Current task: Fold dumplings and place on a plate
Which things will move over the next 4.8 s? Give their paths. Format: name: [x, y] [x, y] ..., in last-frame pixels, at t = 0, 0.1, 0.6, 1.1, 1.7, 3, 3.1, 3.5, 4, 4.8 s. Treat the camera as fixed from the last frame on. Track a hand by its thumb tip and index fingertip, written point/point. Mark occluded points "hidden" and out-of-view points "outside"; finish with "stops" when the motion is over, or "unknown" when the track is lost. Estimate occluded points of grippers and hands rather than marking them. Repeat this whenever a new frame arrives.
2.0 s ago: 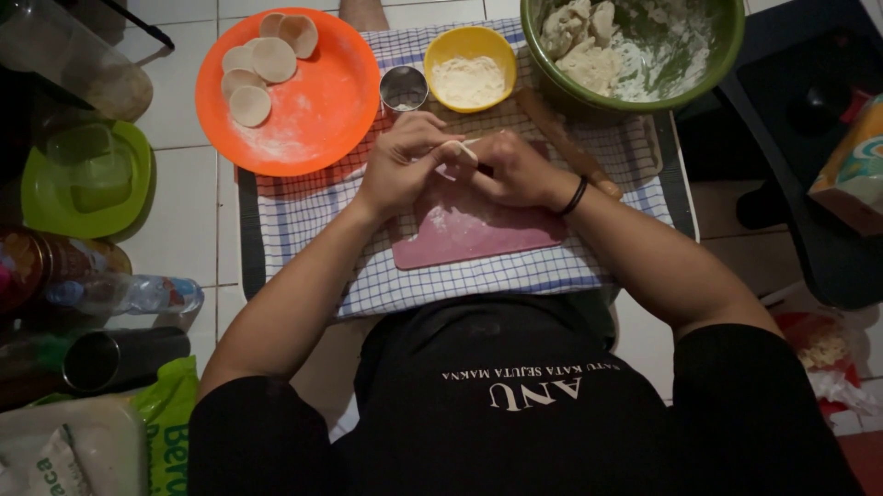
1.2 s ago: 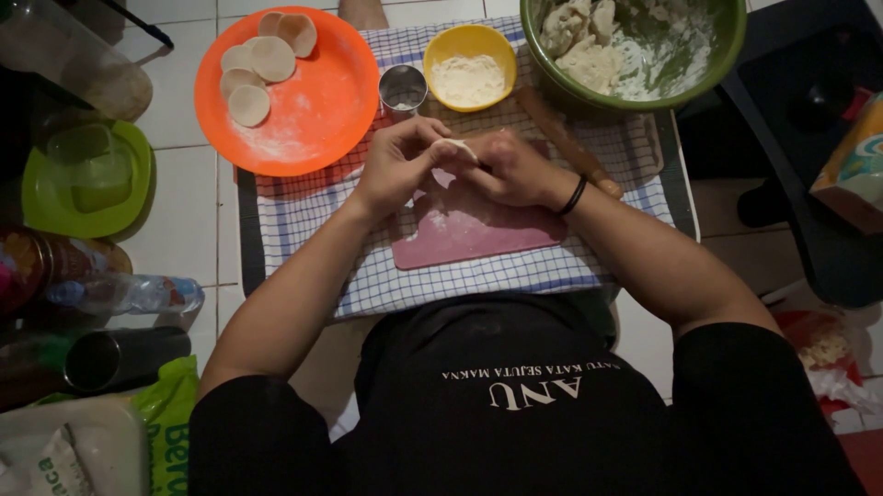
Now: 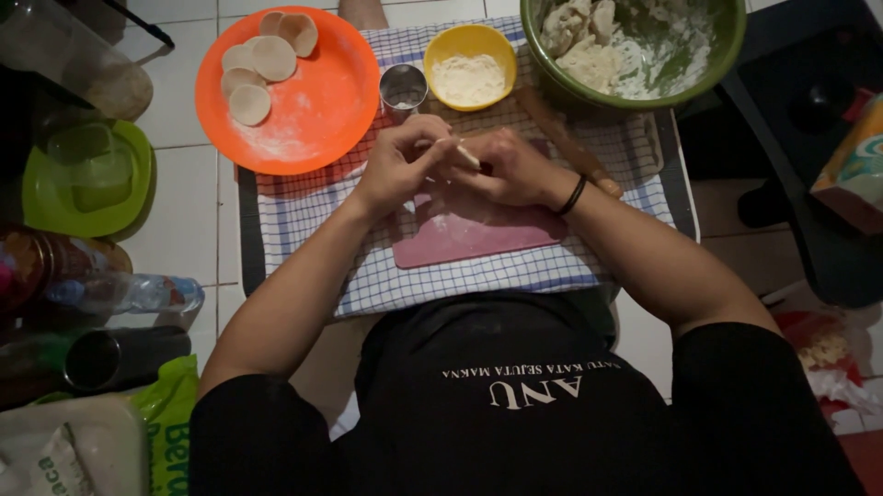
round dough wrapper: [464, 154] [465, 157] [454, 142] [454, 147] [447, 135] [449, 156] [452, 148] [458, 152] [463, 151] [463, 160]
left hand: [453, 143]/[452, 150] [456, 145]/[452, 156] [456, 133]/[458, 129] [447, 130]/[450, 131] [435, 118]/[437, 112] [444, 129]/[451, 129] [444, 127]/[450, 124] [452, 143]/[447, 136] [460, 155]/[458, 135] [463, 157]/[459, 152]
right hand: [444, 175]/[476, 182] [450, 177]/[480, 183] [456, 156]/[480, 177] [464, 136]/[478, 164] [449, 144]/[471, 163] [444, 177]/[470, 178] [446, 171]/[465, 179] [455, 164]/[473, 175] [453, 164]/[477, 172] [452, 179]/[473, 185]

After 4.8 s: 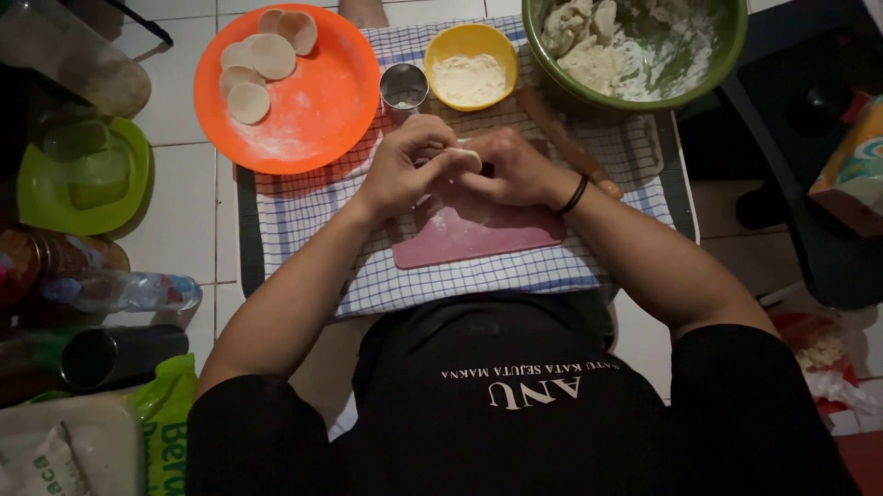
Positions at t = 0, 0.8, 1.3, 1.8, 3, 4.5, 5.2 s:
round dough wrapper: [464, 158] [453, 149] [451, 162] [455, 161] [459, 153] [450, 146] [452, 140]
left hand: [464, 155]/[460, 150] [447, 129]/[450, 128] [453, 143]/[448, 144] [458, 139]/[460, 124] [460, 143]/[460, 121] [450, 137]/[451, 134] [439, 120]/[443, 121]
right hand: [453, 177]/[474, 183] [455, 143]/[476, 171] [451, 158]/[469, 173] [450, 155]/[472, 172] [450, 164]/[476, 175] [446, 164]/[467, 179] [447, 157]/[471, 177]

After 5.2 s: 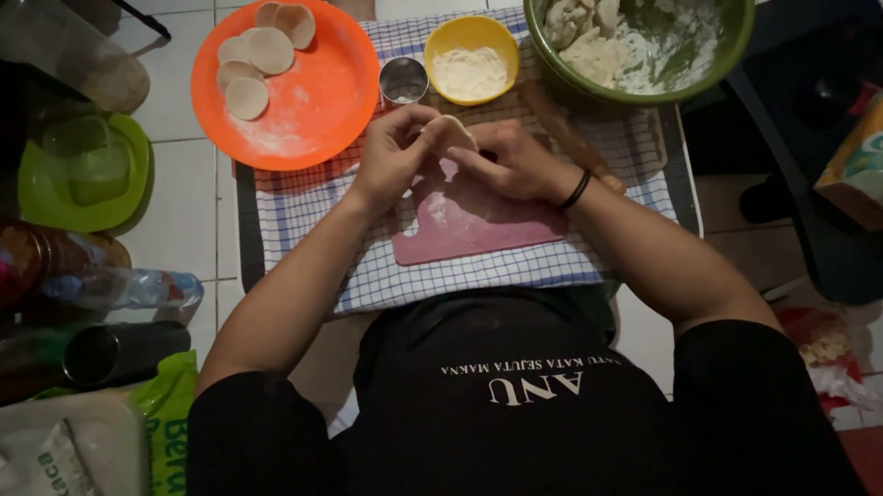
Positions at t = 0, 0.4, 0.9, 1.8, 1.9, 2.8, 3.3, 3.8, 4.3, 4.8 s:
round dough wrapper: [454, 135] [452, 144] [456, 148] [456, 147] [456, 145] [466, 121] [466, 115] [465, 121] [458, 116] [458, 121]
left hand: [441, 115]/[445, 116] [444, 123]/[443, 127] [457, 145]/[460, 140] [451, 133]/[453, 134] [451, 130]/[455, 130] [447, 122]/[444, 113] [448, 125]/[447, 115] [446, 129]/[446, 124] [440, 122]/[442, 118] [449, 122]/[451, 121]
right hand: [448, 153]/[473, 173] [444, 169]/[470, 173] [448, 171]/[470, 174] [447, 161]/[464, 172] [447, 161]/[464, 170] [461, 123]/[468, 130] [463, 121]/[466, 126] [464, 125]/[477, 136] [464, 124]/[465, 92] [713, 423]/[799, 385]

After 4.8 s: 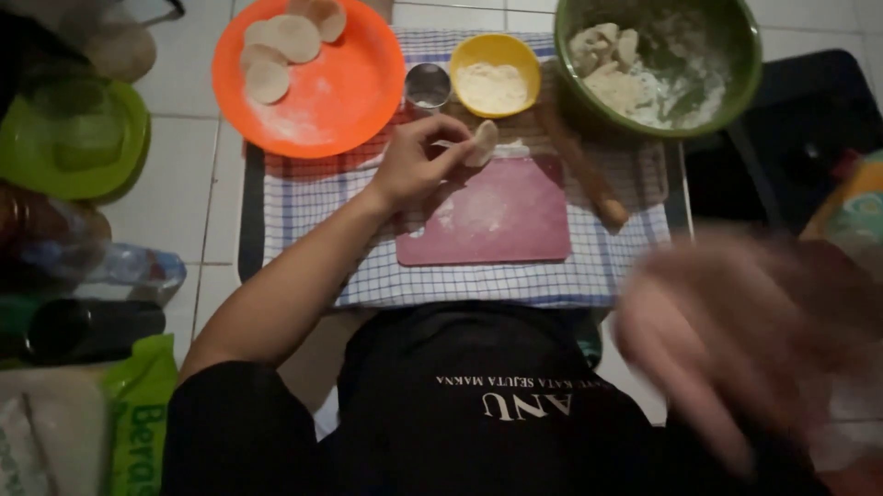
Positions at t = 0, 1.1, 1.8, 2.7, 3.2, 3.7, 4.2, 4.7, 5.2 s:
round dough wrapper: [480, 143] [510, 185] [523, 207] [525, 209] [511, 201] stops
left hand: [472, 144]/[474, 142] [500, 177]/[500, 165] [505, 197]/[505, 196] [513, 194]/[511, 189] [498, 188]/[495, 189] [489, 184]/[491, 189] [481, 164]/[483, 187] [495, 173]/[493, 172] [477, 159]/[483, 161]
right hand: [729, 459]/[819, 431] [496, 199]/[503, 178] [514, 217]/[518, 206] [517, 224]/[518, 206] [501, 210]/[507, 196] [500, 208]/[499, 196] [499, 207]/[498, 196] [504, 202]/[504, 190] [496, 208]/[495, 196]

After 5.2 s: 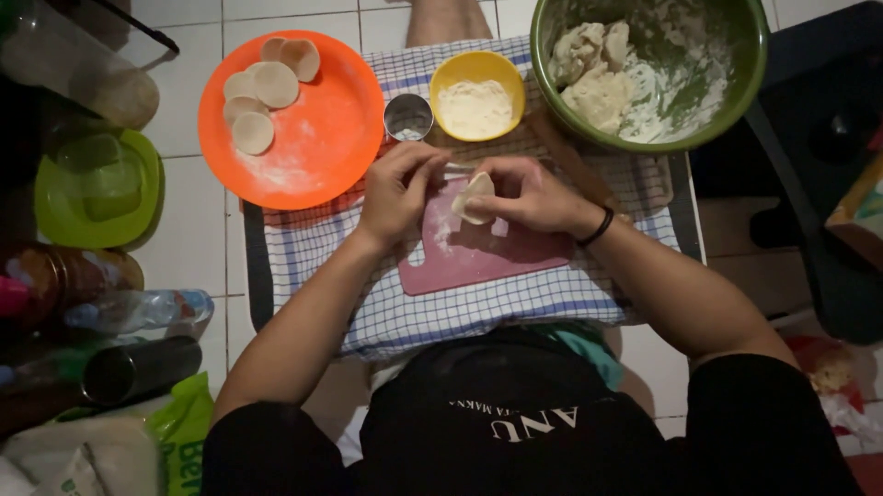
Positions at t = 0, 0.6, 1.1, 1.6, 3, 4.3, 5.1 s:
round dough wrapper: [475, 197] [495, 203] [547, 402] hidden [483, 189] [484, 191] [485, 178]
left hand: [443, 155]/[450, 158] [458, 183]/[463, 173] [457, 186]/[463, 175] [455, 190]/[461, 179] [478, 173]/[472, 160] [482, 178]/[480, 167] [483, 170]/[480, 160]
right hand: [465, 208]/[465, 194] [483, 203]/[481, 192] [660, 433]/[717, 441] [487, 460]/[493, 441] [485, 188]/[485, 169] stops

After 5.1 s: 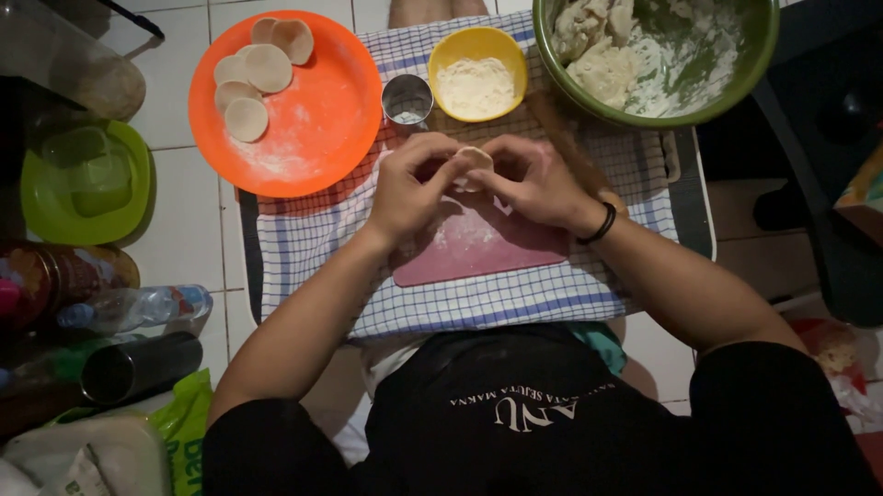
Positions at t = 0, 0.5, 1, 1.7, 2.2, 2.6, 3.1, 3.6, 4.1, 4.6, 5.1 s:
round dough wrapper: [472, 168] [466, 167] [473, 148] [479, 148] [466, 160] [467, 156] [469, 159] [473, 165] [474, 158] stops
left hand: [469, 160]/[465, 150] [459, 144]/[453, 125] [475, 177]/[454, 114] [468, 164]/[450, 117] [448, 137]/[451, 128] [464, 157]/[456, 123] [464, 155]/[459, 140] [471, 167]/[466, 127] [468, 166]/[467, 131] stops
right hand: [468, 174]/[469, 161] [470, 179]/[470, 136] [488, 151]/[488, 114] [484, 144]/[476, 163] [477, 158]/[473, 155] [481, 158]/[479, 137] [485, 160]/[481, 141] [482, 179]/[481, 169] [490, 172]/[491, 161] [471, 171]/[477, 165] [475, 167]/[481, 159]

